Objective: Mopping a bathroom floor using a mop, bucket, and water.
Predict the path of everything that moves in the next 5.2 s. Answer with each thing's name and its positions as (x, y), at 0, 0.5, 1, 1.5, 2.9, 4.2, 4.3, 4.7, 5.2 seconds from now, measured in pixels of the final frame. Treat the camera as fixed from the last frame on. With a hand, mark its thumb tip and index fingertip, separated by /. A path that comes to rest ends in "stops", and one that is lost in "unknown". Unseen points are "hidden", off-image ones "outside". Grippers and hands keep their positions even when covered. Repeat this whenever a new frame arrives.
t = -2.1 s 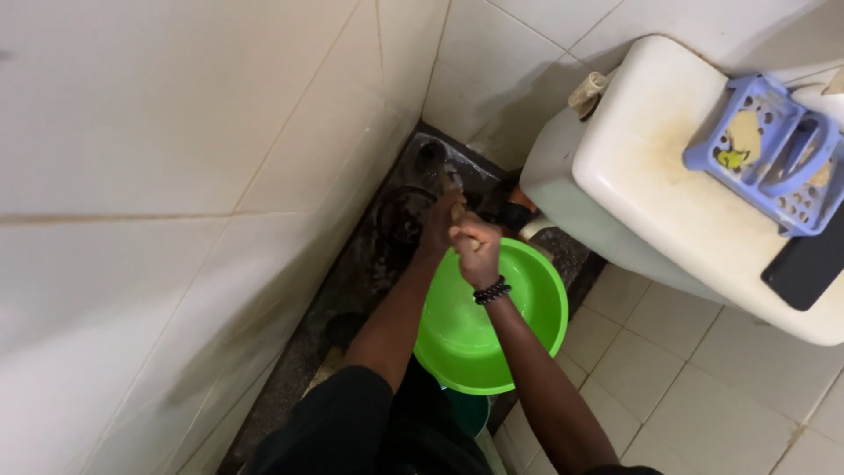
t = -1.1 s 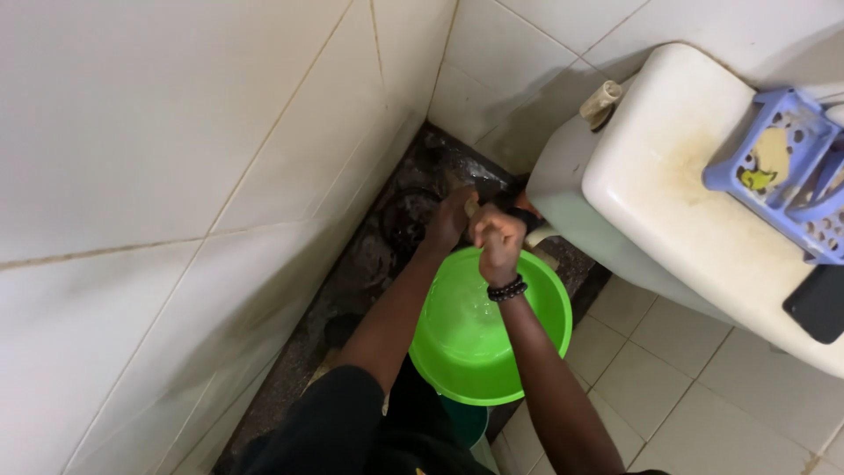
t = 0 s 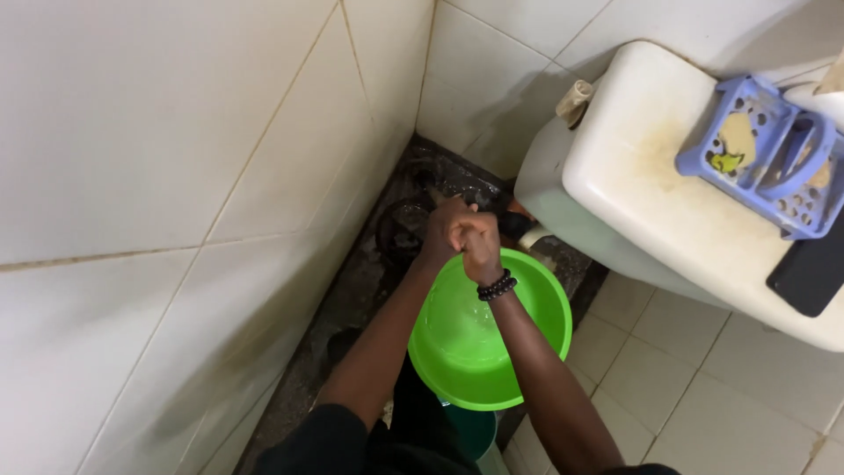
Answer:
wooden-handled mop: (440, 201) (450, 191) (448, 225) (437, 221) (442, 221) (443, 196) (436, 191) (434, 214) (440, 211)
left hand: (477, 213)/(465, 220) (489, 207)/(474, 212) (480, 257)/(465, 263) (466, 251)/(449, 257) (483, 232)/(471, 241) (468, 208)/(454, 203) (468, 209)/(451, 205) (468, 218)/(455, 229) (472, 224)/(461, 237)
right hand: (466, 230)/(460, 244) (478, 225)/(472, 235) (471, 295)/(460, 301) (434, 287)/(431, 293) (490, 263)/(481, 282) (473, 215)/(467, 237) (461, 209)/(460, 232) (445, 238)/(453, 258) (443, 261)/(452, 270)

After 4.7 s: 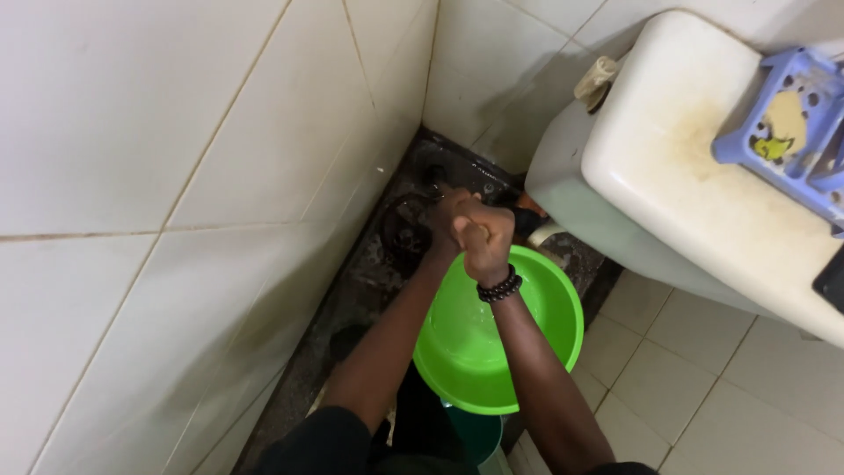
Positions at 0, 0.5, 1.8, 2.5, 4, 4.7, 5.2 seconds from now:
wooden-handled mop: (446, 193) (453, 189) (457, 203) (456, 203) (475, 182) (481, 224) (484, 237)
left hand: (482, 200)/(467, 212) (486, 206)/(474, 219) (476, 227)/(463, 234) (476, 226)/(465, 230) (512, 210)/(506, 198) (509, 254)/(510, 246) (512, 278)/(509, 275)
right hand: (458, 215)/(466, 238) (455, 240)/(464, 252) (466, 264)/(462, 277) (466, 268)/(463, 275) (495, 200)/(493, 201) (494, 266)/(496, 253) (504, 289)/(508, 273)

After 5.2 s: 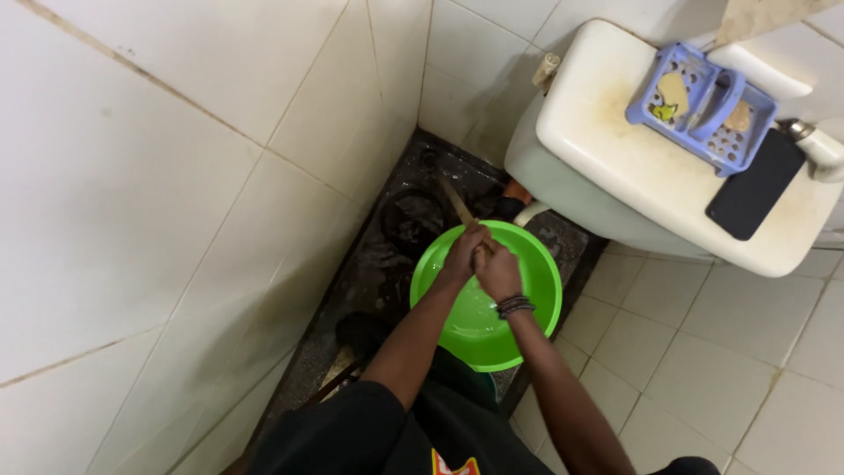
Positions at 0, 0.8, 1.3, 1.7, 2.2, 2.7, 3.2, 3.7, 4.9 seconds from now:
wooden-handled mop: (462, 210) (447, 208) (442, 212) (438, 191) (438, 212) (433, 225) (463, 213) (461, 213) (456, 180)
left hand: (486, 244)/(483, 242) (464, 230)/(459, 236) (456, 242)/(454, 228) (451, 210)/(451, 198) (446, 237)/(445, 227) (439, 256)/(435, 235) (507, 260)/(473, 213) (492, 242)/(479, 204) (475, 202)/(474, 184)
right hand: (477, 249)/(481, 238) (447, 244)/(453, 233) (436, 254)/(445, 241) (430, 222)/(439, 206) (424, 252)/(436, 242) (420, 259)/(429, 252) (494, 226)/(494, 223) (478, 234)/(479, 226) (473, 191)/(470, 191)

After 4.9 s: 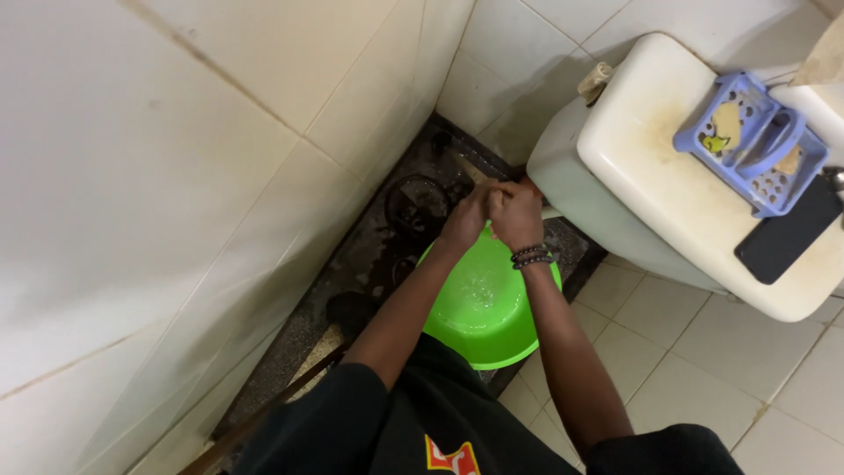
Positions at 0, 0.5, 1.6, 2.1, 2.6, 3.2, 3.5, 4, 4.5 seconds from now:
wooden-handled mop: (476, 175) (470, 182) (474, 187) (466, 190) (458, 182) (469, 180) (476, 178) (480, 162) (461, 146)
left hand: (492, 200)/(493, 181) (478, 207)/(485, 190) (486, 196)/(488, 206) (475, 206)/(477, 211) (472, 195)/(467, 206) (484, 188)/(483, 199) (491, 185)/(490, 194) (492, 175)/(495, 186) (468, 162)/(471, 172)
right hand: (495, 191)/(490, 190) (480, 205)/(478, 202) (484, 217)/(487, 215) (470, 238)/(474, 234) (457, 228)/(463, 224) (474, 210)/(482, 219) (488, 209)/(490, 213) (496, 204)/(496, 202) (473, 182)/(475, 179)

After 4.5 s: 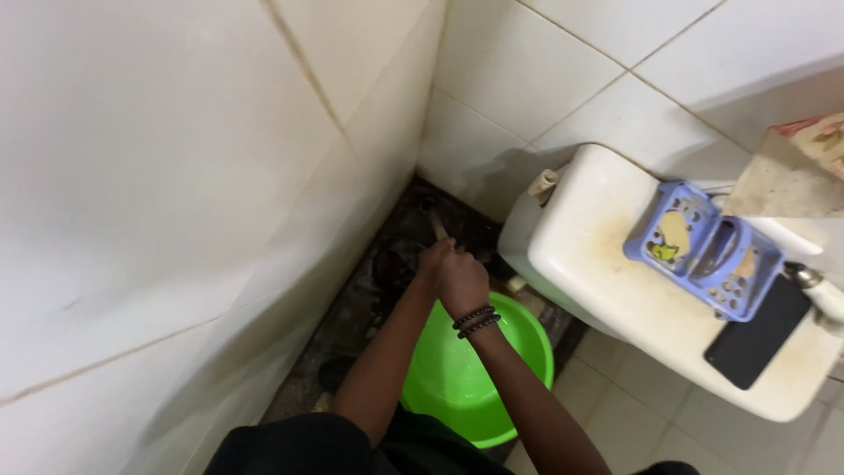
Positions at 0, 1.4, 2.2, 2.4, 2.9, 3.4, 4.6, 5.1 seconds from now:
wooden-handled mop: (440, 230) (459, 262) (453, 282) (456, 281) (459, 270) (445, 287) (455, 261) (456, 262)
left hand: (452, 239)/(455, 247) (472, 266)/(468, 274) (481, 308)/(478, 288) (480, 313)/(477, 290) (483, 294)/(484, 280) (443, 298)/(458, 283) (468, 273)/(472, 244) (466, 278)/(470, 259)
right hand: (450, 273)/(452, 270) (465, 303)/(467, 303) (461, 308)/(468, 306) (472, 309)/(472, 314) (474, 293)/(475, 289) (461, 298)/(450, 270) (467, 259)/(462, 228) (466, 262)/(469, 255)

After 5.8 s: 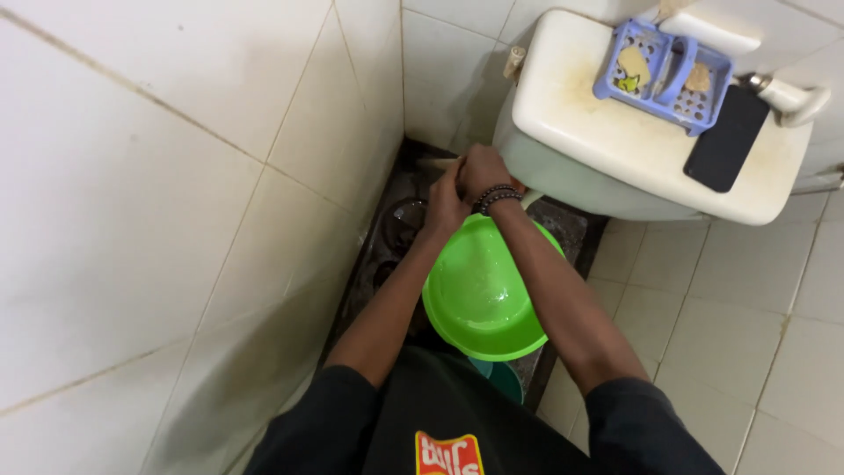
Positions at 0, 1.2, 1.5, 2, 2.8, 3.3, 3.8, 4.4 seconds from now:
wooden-handled mop: (444, 164) (446, 124) (452, 112) (458, 112) (475, 132) (441, 126) (437, 140) (432, 125)
left hand: (475, 181)/(465, 155) (465, 96)/(458, 99) (474, 78)/(464, 80) (478, 84)/(469, 85) (499, 107)/(490, 110) (463, 95)/(460, 98) (453, 116)/(450, 116) (447, 91)/(449, 100)
right hand: (461, 165)/(470, 167) (428, 118)/(430, 110) (427, 103)/(433, 106) (430, 115)/(437, 111) (456, 108)/(450, 97) (425, 123)/(430, 114) (420, 128)/(429, 109) (423, 124)/(429, 119)

